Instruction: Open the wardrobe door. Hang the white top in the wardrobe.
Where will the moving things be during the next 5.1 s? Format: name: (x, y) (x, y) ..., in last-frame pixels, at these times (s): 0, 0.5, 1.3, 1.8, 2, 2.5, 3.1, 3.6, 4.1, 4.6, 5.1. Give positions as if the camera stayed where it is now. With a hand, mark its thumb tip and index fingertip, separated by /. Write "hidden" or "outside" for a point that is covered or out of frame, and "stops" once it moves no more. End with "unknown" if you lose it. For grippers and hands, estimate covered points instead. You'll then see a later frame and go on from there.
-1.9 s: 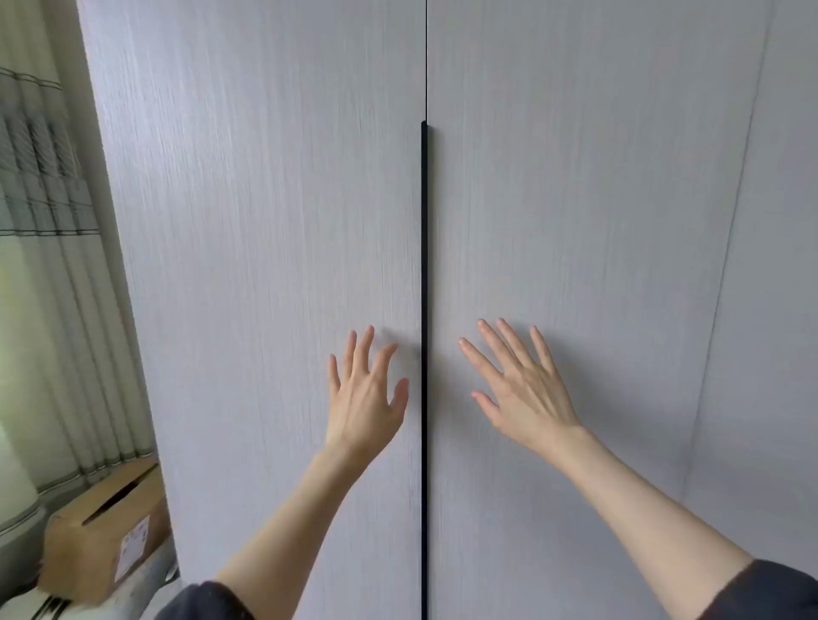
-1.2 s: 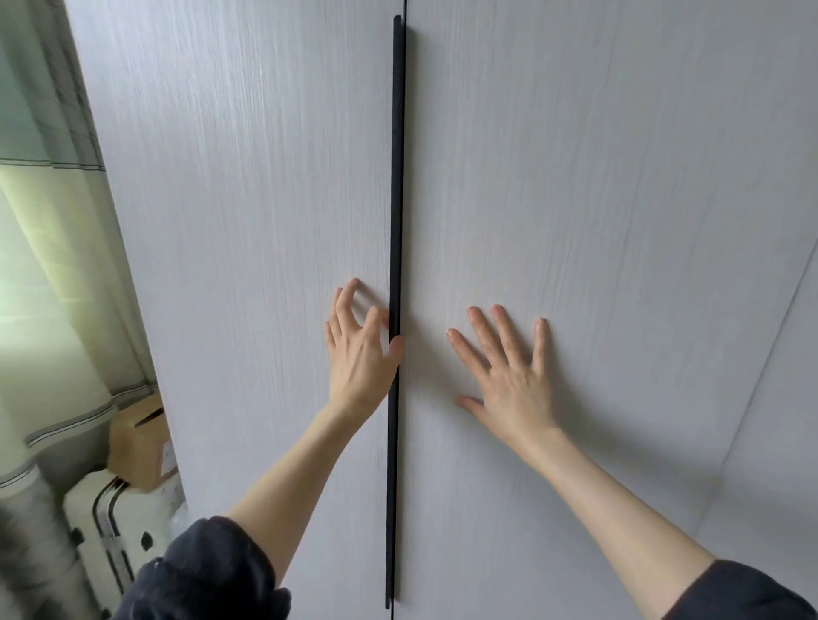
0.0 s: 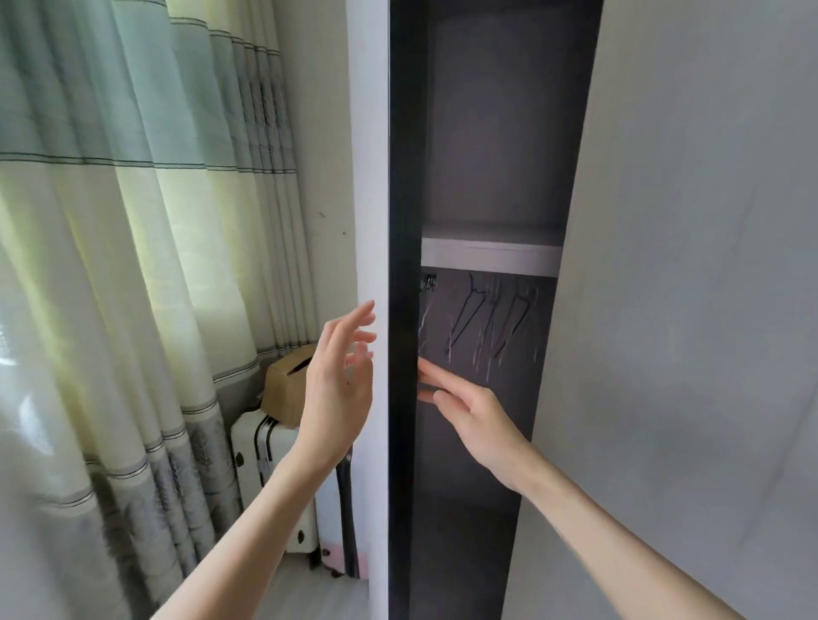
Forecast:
left wardrobe door with black handle: (386, 307) (297, 313) (356, 305) (356, 305) (356, 305) (356, 305) hidden hidden hidden hidden hidden
plain right wardrobe door: (690, 307) (690, 307) (690, 307) (717, 239) (702, 257) (817, 318) outside outside outside stops
left hand: (369, 342)/(374, 304) (192, 379)/(199, 314) (525, 300)/(531, 279) (542, 295)/(569, 268) (542, 311)/(580, 283) (652, 364)/(718, 333) outside outside unknown
right hand: (432, 394)/(412, 360) (282, 400)/(264, 375) (606, 360)/(595, 316) (604, 334)/(600, 291) (609, 346)/(611, 301) (711, 428)/(727, 375) outside outside unknown

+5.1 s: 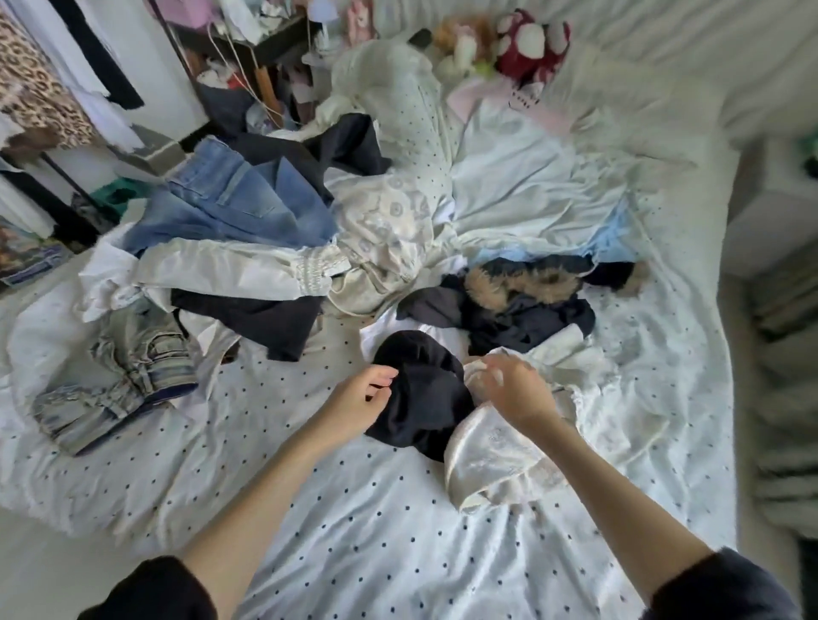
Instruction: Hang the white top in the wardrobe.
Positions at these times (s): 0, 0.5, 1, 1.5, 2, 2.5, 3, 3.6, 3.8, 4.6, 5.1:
white patterned top: (543, 422) (546, 419) (561, 430) (565, 434) (536, 473) (276, 540) outside hidden hidden hidden hidden
left hand: (384, 388)/(396, 371) (495, 379)/(508, 342) (533, 423)/(540, 411) (529, 423)/(530, 420) (381, 364)/(394, 357) (169, 486)/(151, 475) unknown
right hand: (488, 371)/(481, 362) (562, 393)/(556, 402) (580, 453)/(578, 436) (555, 433)/(551, 434) (460, 391)/(477, 404) (2, 452)/(21, 467) unknown

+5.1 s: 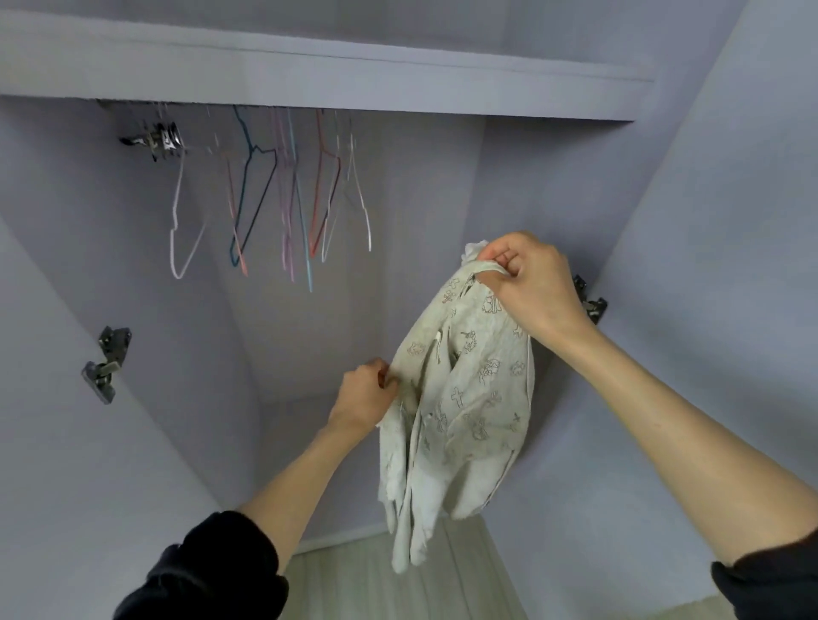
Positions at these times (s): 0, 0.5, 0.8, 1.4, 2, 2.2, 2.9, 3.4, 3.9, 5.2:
white patterned top: (454, 396) (412, 365) (399, 351) (358, 337) (322, 345) (330, 343) (356, 338) (346, 346) (352, 361) (350, 338)
white wire hanger: (362, 198) (362, 198) (362, 198) (362, 198) (390, 191) (407, 191) (451, 200) (472, 236) (453, 300) (403, 305)
left hand: (391, 378)/(389, 386) (350, 274)/(348, 287) (356, 302)/(353, 301) (321, 272)/(328, 269) (315, 270)/(325, 265) (316, 271)/(324, 268) (342, 270)/(347, 267) (342, 278)/(348, 274) (337, 290)/(338, 293) (369, 283)/(374, 282)
right hand: (479, 269)/(476, 263) (481, 294)/(472, 285) (460, 275)/(462, 274) (377, 210)/(375, 219) (389, 195)/(377, 191) (409, 188)/(398, 174) (459, 185)/(451, 175) (463, 233)/(460, 246) (461, 267)/(450, 285) (393, 268)/(386, 285)

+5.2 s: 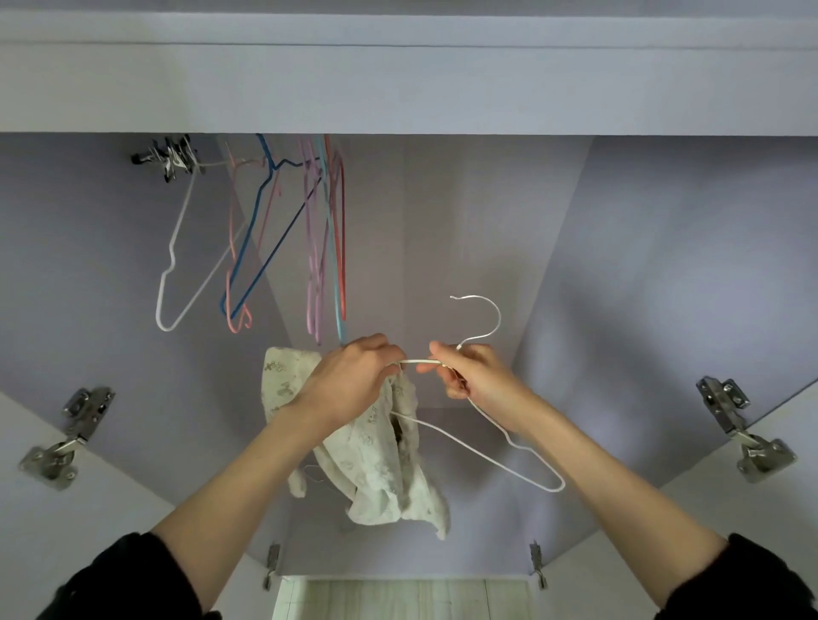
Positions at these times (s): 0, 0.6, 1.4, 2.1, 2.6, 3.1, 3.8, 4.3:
white patterned top: (358, 441) (360, 456) (328, 446) (334, 422) (346, 426) (378, 425) (397, 411) (411, 415)
white wire hanger: (441, 396) (427, 395) (396, 394) (331, 338) (351, 337) (373, 336) (445, 313) (432, 326)
left hand: (395, 362)/(404, 358) (381, 363)/(389, 358) (349, 353)/(361, 353) (265, 334)/(279, 326) (304, 327)/(307, 318) (295, 325)/(306, 325) (277, 332)/(284, 333) (334, 319)/(331, 301)
right hand: (430, 347)/(417, 370) (402, 384)/(402, 382) (365, 386)/(369, 384) (475, 340)/(461, 323) (429, 360)/(433, 340) (436, 326)/(445, 341) (496, 316)/(494, 330) (491, 317)/(502, 330)

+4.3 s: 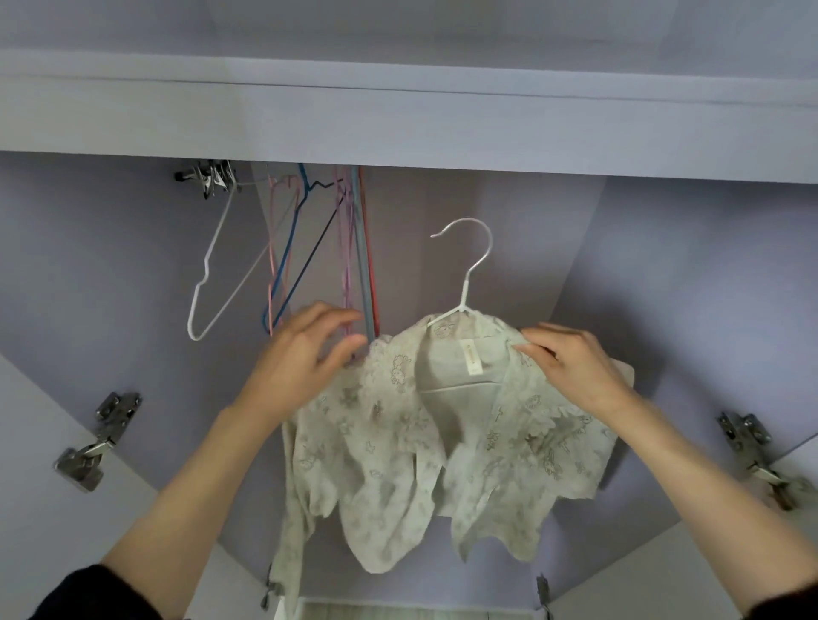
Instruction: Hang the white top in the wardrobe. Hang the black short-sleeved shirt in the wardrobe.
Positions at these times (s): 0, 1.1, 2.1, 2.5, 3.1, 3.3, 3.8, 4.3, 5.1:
white patterned top: (435, 435) (434, 441) (583, 416) (574, 356) (585, 356) (590, 367) (598, 573) stops
white wire hanger: (460, 348) (461, 353) (641, 275) (652, 211) (661, 213) (670, 220) stops
left hand: (364, 336)/(359, 319) (404, 334)/(410, 337) (519, 232)/(617, 151) (513, 221)/(629, 154) (514, 213)/(630, 150) (525, 221)/(630, 150) (667, 459)/(686, 408) unknown
right hand: (514, 341)/(525, 354) (572, 358)/(561, 347) (634, 300)/(613, 284) (642, 219)/(630, 205) (642, 225)/(640, 218) (668, 242)/(665, 221) (786, 469)/(765, 440) unknown

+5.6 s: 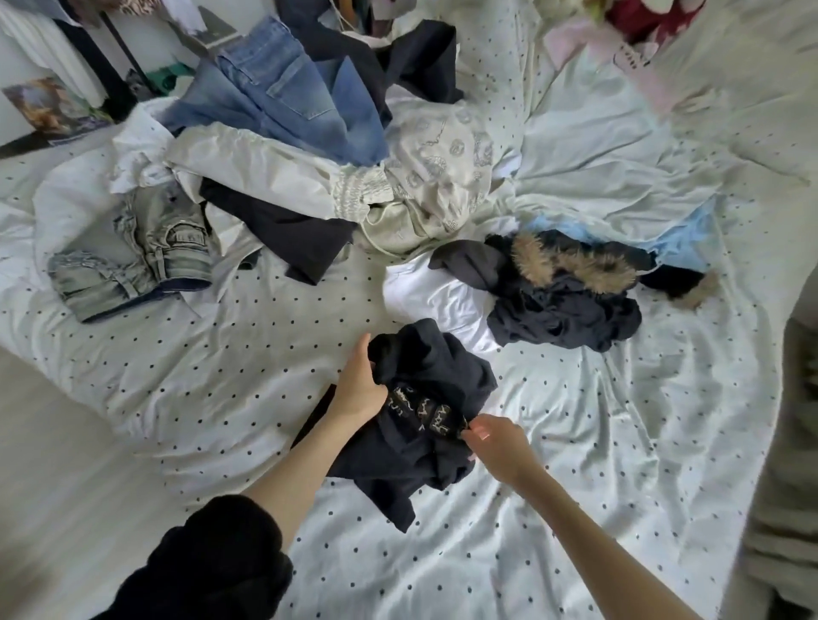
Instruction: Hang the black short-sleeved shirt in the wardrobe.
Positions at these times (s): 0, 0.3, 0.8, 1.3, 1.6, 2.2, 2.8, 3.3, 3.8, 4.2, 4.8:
black short-sleeved shirt: (409, 415) (407, 423) (402, 424) outside hidden hidden hidden outside outside outside outside
left hand: (384, 383)/(370, 335) (342, 433)/(357, 408) (373, 416)/(372, 373) outside outside unknown
right hand: (467, 432)/(470, 440) (455, 361)/(477, 352) (420, 335)/(415, 330) (19, 469)/(14, 452) outside unknown

